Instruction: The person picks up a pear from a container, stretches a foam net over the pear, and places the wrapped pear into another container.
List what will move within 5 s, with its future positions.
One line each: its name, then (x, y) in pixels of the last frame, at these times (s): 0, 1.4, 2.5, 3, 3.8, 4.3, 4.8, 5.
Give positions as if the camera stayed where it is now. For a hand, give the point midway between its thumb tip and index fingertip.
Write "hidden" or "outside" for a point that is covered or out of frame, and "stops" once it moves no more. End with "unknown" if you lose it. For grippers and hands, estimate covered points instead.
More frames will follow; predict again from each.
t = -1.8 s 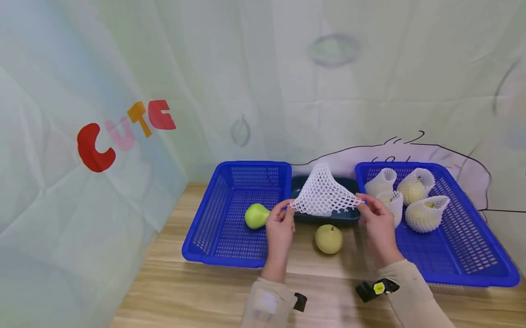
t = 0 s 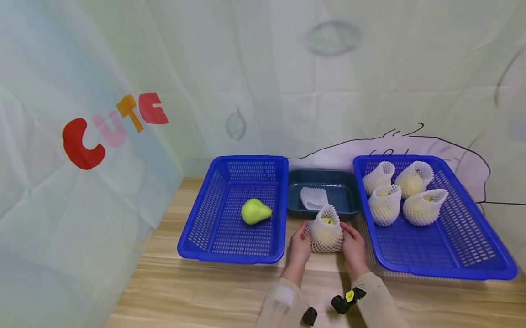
round yellow pear: (326, 233) (337, 212) (376, 200) (400, 224) (395, 243) (396, 246) (402, 245) (402, 245)
white foam net: (326, 231) (338, 207) (378, 196) (397, 219) (393, 236) (397, 242) (403, 241) (403, 241)
left hand: (297, 225) (306, 208) (285, 211) (273, 223) stops
right hand: (332, 226) (326, 210) (362, 197) (382, 214) (383, 231) (383, 239) (385, 213) (372, 187)

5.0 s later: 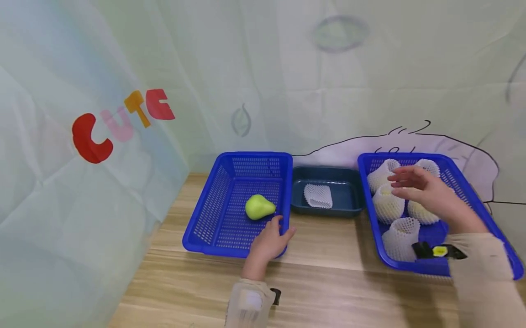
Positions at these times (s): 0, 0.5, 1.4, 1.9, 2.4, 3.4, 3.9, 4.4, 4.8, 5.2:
green pear: (259, 207) (259, 207) (268, 208) (265, 201) (293, 180) (326, 206) (330, 225) (330, 232) stops
left hand: (278, 220) (276, 220) (258, 202) (256, 199) (286, 177) (317, 200) (322, 219) (321, 227) (322, 226) (310, 221)
right hand: (376, 185) (350, 202) stops

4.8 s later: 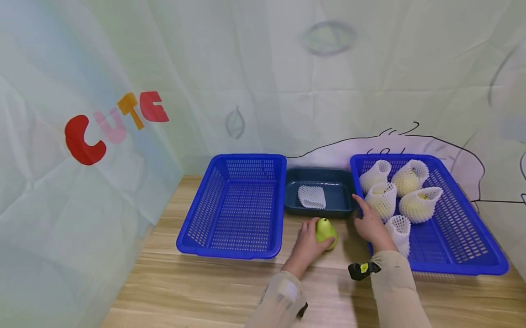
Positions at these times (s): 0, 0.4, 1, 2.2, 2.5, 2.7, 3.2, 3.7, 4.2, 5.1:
white foam net: (312, 197) (312, 197) (311, 196) (317, 190) (305, 192) (304, 193) (323, 212) (325, 222) (325, 229) (327, 230)
left hand: (315, 226) (304, 221) (282, 223) (294, 212) (281, 208) (276, 207) (294, 209) (302, 219) (301, 225) (301, 231)

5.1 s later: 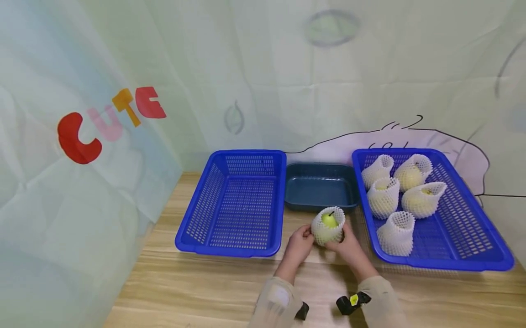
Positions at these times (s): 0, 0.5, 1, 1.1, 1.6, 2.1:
green pear: (328, 225) (329, 221) (327, 220) (326, 222) (327, 221) (356, 197)
white foam net: (328, 227) (328, 222) (326, 222) (325, 222) (325, 222) (354, 197)
left hand: (302, 228) (302, 219) (303, 218) (304, 218) (301, 217) (293, 208)
right hand: (320, 230) (318, 225) (316, 221) (315, 221) (314, 222) (337, 199)

